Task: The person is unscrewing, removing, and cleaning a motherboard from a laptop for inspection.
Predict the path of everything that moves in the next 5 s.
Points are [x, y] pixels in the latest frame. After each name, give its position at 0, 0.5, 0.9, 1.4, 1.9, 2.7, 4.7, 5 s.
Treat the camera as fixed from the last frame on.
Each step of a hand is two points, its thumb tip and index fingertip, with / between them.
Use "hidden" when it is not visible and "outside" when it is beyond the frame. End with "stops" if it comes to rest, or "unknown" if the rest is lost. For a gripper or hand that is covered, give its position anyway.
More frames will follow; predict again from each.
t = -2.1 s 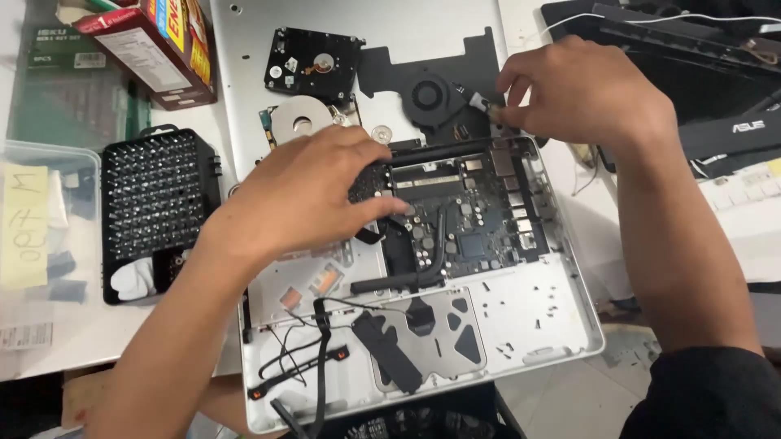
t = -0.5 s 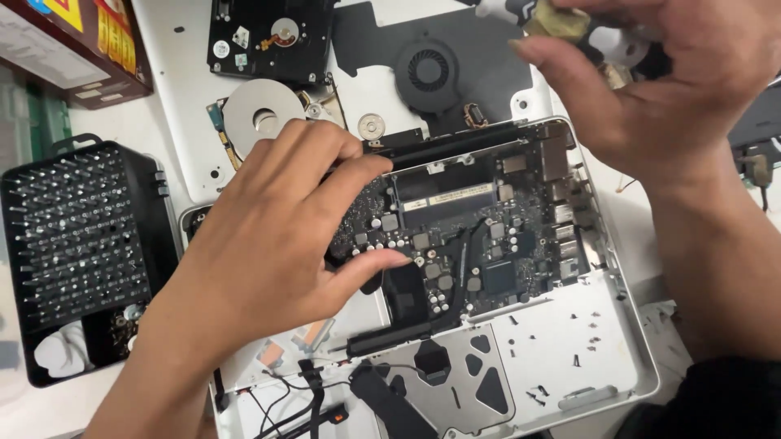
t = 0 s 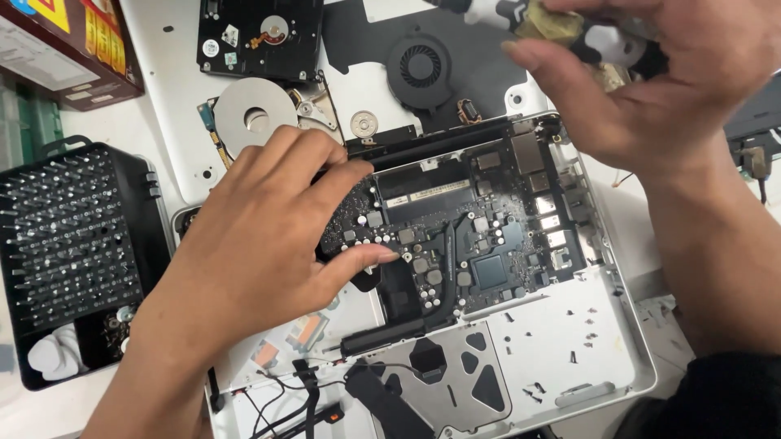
black and white screwdriver with taped grip: [555, 14] [570, 15] outside [629, 72] [543, 113] [541, 114] hidden outside
left hand: [390, 261]/[362, 169] [393, 256]/[364, 170] [394, 259]/[362, 170] [390, 260]/[361, 170] [391, 258]/[361, 174] [391, 257]/[361, 176] [353, 254]/[331, 168] [425, 254]/[392, 164]

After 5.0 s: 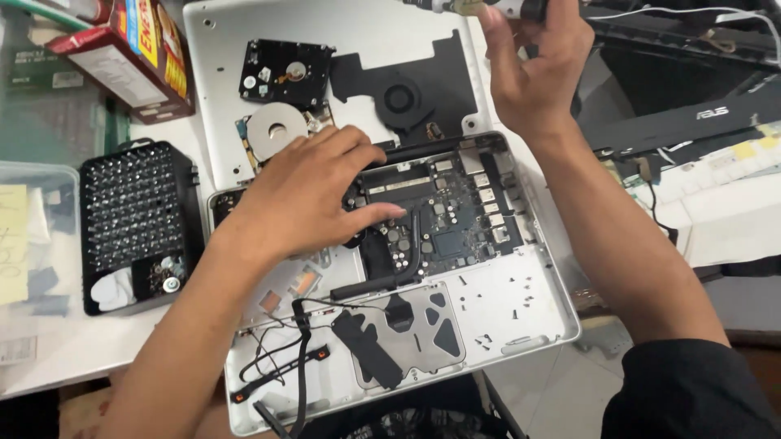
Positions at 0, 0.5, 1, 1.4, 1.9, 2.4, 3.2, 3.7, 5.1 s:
black and white screwdriver with taped grip: [467, 6] [449, 5] [432, 23] [447, 27] [432, 52] [448, 35] [437, 47] [430, 62] [410, 58]
black laptop motherboard: [420, 216] [420, 215] [419, 209] [421, 208] [420, 209] [413, 210] [413, 206] [411, 209] [406, 207]
left hand: [402, 216]/[381, 158] [396, 230]/[383, 182] [394, 224]/[384, 191] [395, 224]/[385, 189] [394, 227]/[385, 188] [390, 226]/[380, 192] [389, 221]/[381, 188] [384, 221]/[373, 190] [361, 157]/[356, 160]
right hand: [491, 11]/outside [454, 18]/[472, 9] [445, 38]/[475, 34] [457, 45]/[489, 47] [449, 74]/[471, 68] [457, 56]/[480, 43] [432, 75]/[455, 52] [435, 80]/[455, 59] [497, 261]/[483, 130]

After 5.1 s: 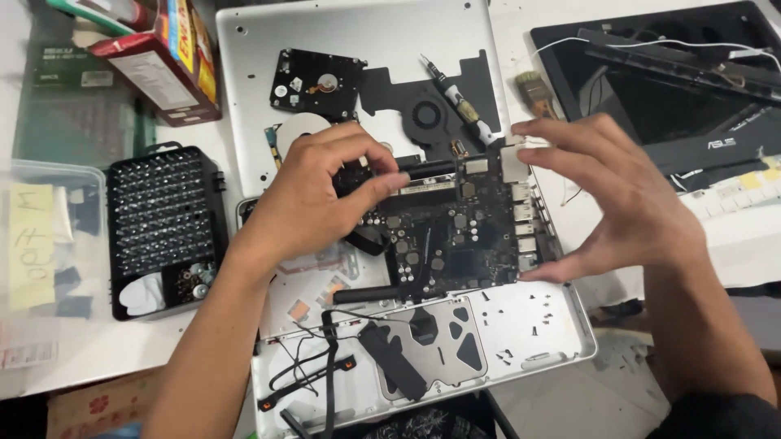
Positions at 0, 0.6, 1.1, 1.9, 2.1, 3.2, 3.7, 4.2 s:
black laptop motherboard: [437, 226] [422, 175] [404, 155] [387, 135] [377, 142] [378, 155] [385, 177] [388, 183]
left hand: [403, 179]/[394, 180] [330, 127]/[329, 78] [322, 126]/[298, 41] [269, 94]/[309, 67] [268, 100]/[299, 81] [297, 103]/[293, 83] [325, 131]/[301, 125] [334, 134]/[312, 126]
right hand: [524, 283]/[521, 158] [512, 247]/[541, 110] [496, 225]/[528, 98] [479, 203]/[527, 71] [463, 218]/[500, 90] [462, 228]/[477, 98] [461, 234]/[463, 124] [464, 237]/[466, 125]

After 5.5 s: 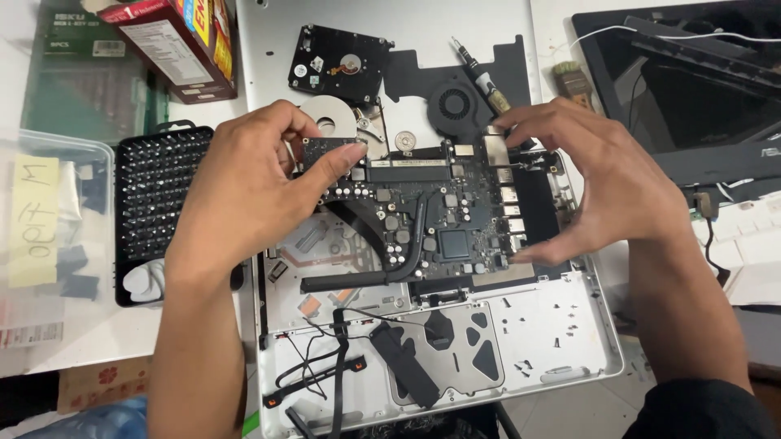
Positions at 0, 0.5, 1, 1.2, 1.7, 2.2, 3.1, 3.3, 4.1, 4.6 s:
black laptop motherboard: [417, 205] [466, 180] [469, 159] [468, 155] [513, 164] [536, 174] [332, 180] [316, 149] [363, 193] [383, 187]
wooden-handled paintbrush: [578, 98] [578, 98] [578, 98] [578, 98] [578, 98] [578, 98] [578, 98] [578, 98] [630, 119] hidden
left hand: [356, 151]/[318, 149] [336, 134]/[347, 141] [366, 142]/[291, 185] [367, 136]/[324, 197] [423, 223]/[391, 259] [417, 234]/[409, 231] [285, 67]/[358, 68] [222, 42]/[365, 27] [263, 120]/[438, 112] [286, 106]/[443, 102]
right hand: [518, 257]/[508, 147] [616, 208]/[539, 150] [587, 133]/[554, 151] [550, 165]/[547, 130] [594, 103]/[578, 93] [644, 124]/[624, 116] [480, 257]/[484, 216] [580, 106]/[630, 122] [609, 92]/[620, 98] outside

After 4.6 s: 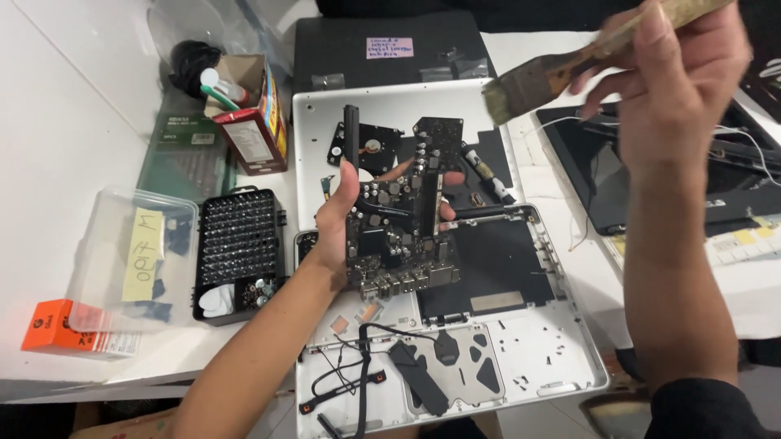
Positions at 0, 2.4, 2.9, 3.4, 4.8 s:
black laptop motherboard: [403, 213] [398, 196] [394, 175] [358, 119] [371, 133]
wooden-handled paintbrush: [598, 52] hidden [543, 117] [517, 139] [440, 214]
left hand: [347, 163]/[439, 161] [337, 167]/[422, 146] [337, 144]/[421, 111] [263, 101]/[387, 37] [286, 82]/[400, 55]

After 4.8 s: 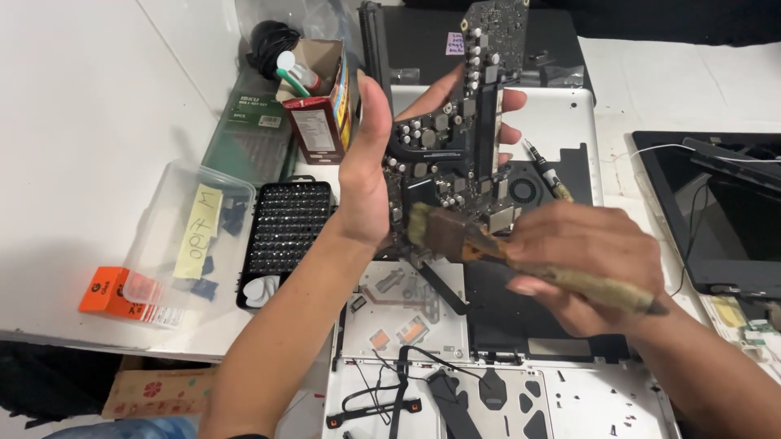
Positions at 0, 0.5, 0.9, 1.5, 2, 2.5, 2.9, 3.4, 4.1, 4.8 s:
black laptop motherboard: [449, 149] [434, 143] [435, 137] [451, 152] [464, 170] [484, 178] [488, 183] [486, 185] [481, 179] [485, 196]
wooden-handled paintbrush: [519, 259] [573, 228] [637, 191] [603, 222] [595, 209] [551, 243] [631, 213] [686, 178] [686, 159] [642, 229]
left hand: [363, 81]/[497, 60] [336, 76]/[483, 48] [325, 75]/[474, 42] [376, 76]/[507, 72] [418, 95]/[509, 92] [454, 123]/[537, 115] [446, 136]/[523, 127] [445, 129]/[549, 125] [422, 120]/[539, 120] [448, 133]/[553, 144]
right hand: [521, 275]/[525, 257] [579, 232]/[576, 215] [631, 186]/[637, 181] [604, 226]/[599, 220] [603, 223]/[596, 202] [568, 266]/[556, 242] [649, 237]/[635, 203] [724, 186]/[710, 169] [725, 190]/[718, 156] [662, 272]/[657, 241]

